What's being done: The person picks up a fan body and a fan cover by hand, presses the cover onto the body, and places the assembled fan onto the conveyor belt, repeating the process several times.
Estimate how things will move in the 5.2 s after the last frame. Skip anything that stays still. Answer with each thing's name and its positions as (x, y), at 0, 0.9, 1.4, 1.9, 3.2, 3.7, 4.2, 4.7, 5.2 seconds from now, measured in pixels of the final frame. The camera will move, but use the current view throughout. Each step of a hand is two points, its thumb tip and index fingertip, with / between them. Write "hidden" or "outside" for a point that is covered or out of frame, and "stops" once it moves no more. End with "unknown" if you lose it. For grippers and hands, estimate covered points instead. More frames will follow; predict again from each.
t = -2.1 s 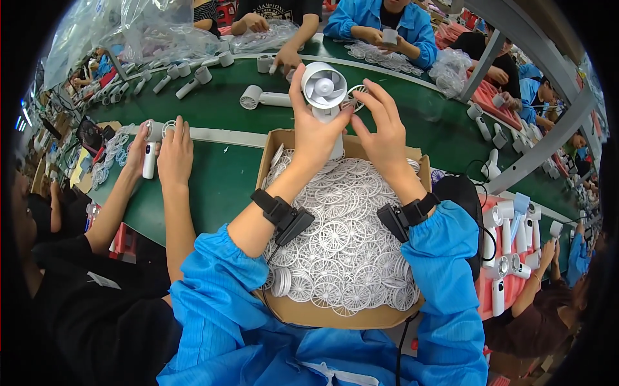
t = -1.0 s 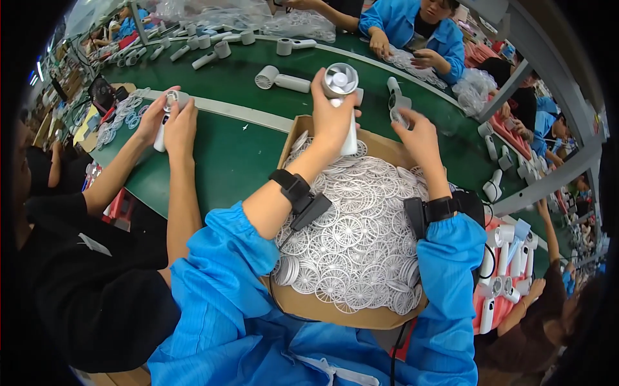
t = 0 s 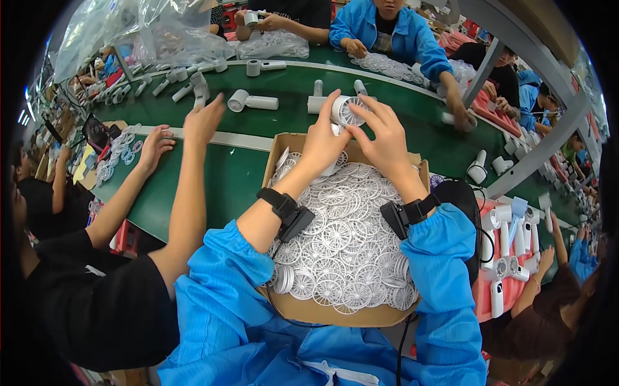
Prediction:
white handheld fan body: (340, 125) (345, 127) (359, 136) (367, 133) (299, 123) stops
round white fan cover: (353, 112) (363, 112) (368, 113) (370, 105) (292, 131) stops
white handheld fan body: (478, 168) (478, 168) (478, 168) (478, 168) (336, 104) (349, 118) (341, 118) (360, 138) (363, 143)
round white fan cover: hidden hidden hidden hidden (364, 158) (377, 125) (368, 124) stops
left hand: (348, 130)/(334, 93) (349, 133)/(336, 94) (355, 134)/(349, 99) (339, 107)/(328, 89) (354, 122)/(334, 91) (367, 126)/(329, 78) (363, 121)/(329, 81) (368, 131)/(352, 94) (373, 137)/(361, 101)

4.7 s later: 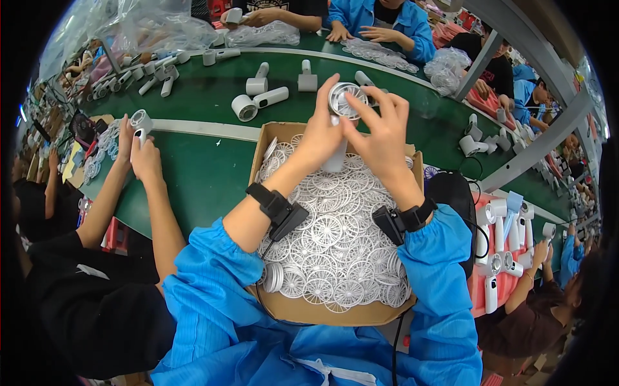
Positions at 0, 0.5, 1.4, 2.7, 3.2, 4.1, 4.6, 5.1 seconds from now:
white handheld fan body: (340, 124) (344, 128) (347, 130) hidden hidden (333, 77) stops
white handheld fan body: hidden hidden hidden (345, 112) (341, 110) (346, 118) (357, 130) (347, 122)
round white fan cover: hidden hidden hidden (371, 115) (370, 100) (355, 106) (363, 107) (335, 92)
left hand: (351, 116)/(335, 76) (356, 123)/(345, 83) (363, 129)/(357, 90) (364, 111)/(327, 61) (357, 108)/(315, 67) (353, 122)/(335, 76) (366, 124)/(353, 85) (347, 104)/(329, 85)
right hand: (352, 121)/(353, 97) (353, 121)/(353, 99) (359, 112)/(362, 86) (367, 113)/(371, 100) (362, 117)/(371, 95) (353, 125)/(356, 102) (361, 114)/(362, 94) (380, 97)/(374, 90)

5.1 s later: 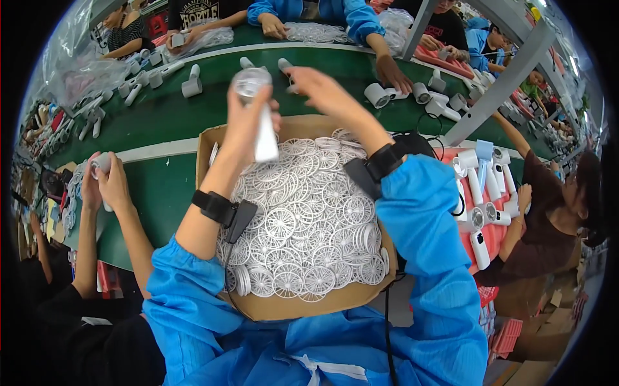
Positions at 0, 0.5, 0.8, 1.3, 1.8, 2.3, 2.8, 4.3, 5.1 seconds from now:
white handheld fan body: (259, 111) (186, 105) stops
round white fan cover: (251, 83) (202, 105) stops
white handheld fan body: (440, 108) (439, 107) (442, 105) (231, 111) (243, 110) (235, 100) (236, 100) (285, 111) (290, 114)
round white fan cover: hidden hidden hidden (323, 142) (292, 100) (289, 86) (284, 92) (291, 83) (295, 88)
left hand: (267, 90)/(250, 76) (260, 106)/(257, 94) (278, 108)/(278, 96) (268, 92)/(233, 69) (265, 93)/(226, 86) (278, 94)/(221, 57) (274, 92)/(223, 56) (301, 108)/(284, 67) (302, 93)/(280, 63)
right hand: (302, 74)/(297, 69) (438, 108)/(441, 98) (435, 103)/(447, 90) (335, 130)/(339, 123) (299, 107)/(306, 102) (294, 88)/(293, 78) (299, 92)/(288, 89) (292, 106)/(290, 85) (312, 76)/(303, 65)

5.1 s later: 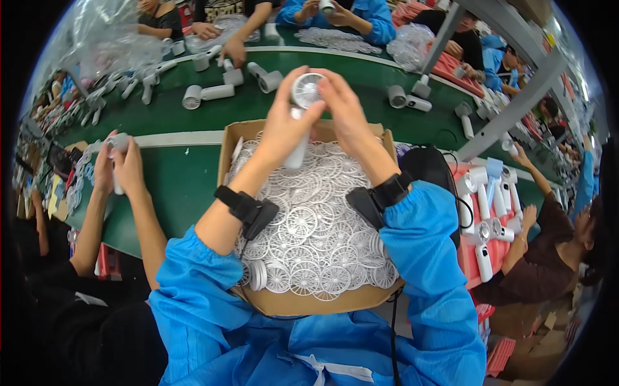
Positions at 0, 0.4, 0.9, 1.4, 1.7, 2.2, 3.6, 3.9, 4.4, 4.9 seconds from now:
white handheld fan body: (302, 116) (228, 103) stops
round white fan cover: (309, 91) (260, 93) (212, 100) stops
white handheld fan body: (406, 99) (395, 95) (334, 89) (299, 113) (294, 105) (300, 100) (333, 128) (338, 128) (357, 127) (297, 101)
round white fan cover: hidden hidden hidden (334, 152) (334, 101) (337, 88) (344, 105) (349, 105) (365, 102) (275, 93)
left hand: (315, 97)/(296, 66) (273, 105)/(260, 90) (315, 111)/(314, 107) (315, 100)/(281, 83) (314, 96)/(274, 75) (325, 100)/(278, 63) (344, 120)/(324, 83) (344, 122)/(329, 83) (363, 118)/(350, 81) (294, 96)/(261, 87)
right hand: (326, 80)/(317, 69) (407, 100)/(407, 95) (347, 94)/(351, 96) (338, 161)/(333, 154) (332, 99)/(327, 82) (335, 105)/(342, 82) (347, 122)/(342, 100) (352, 123)/(347, 103) (362, 107)/(358, 86) (405, 91)/(405, 90)

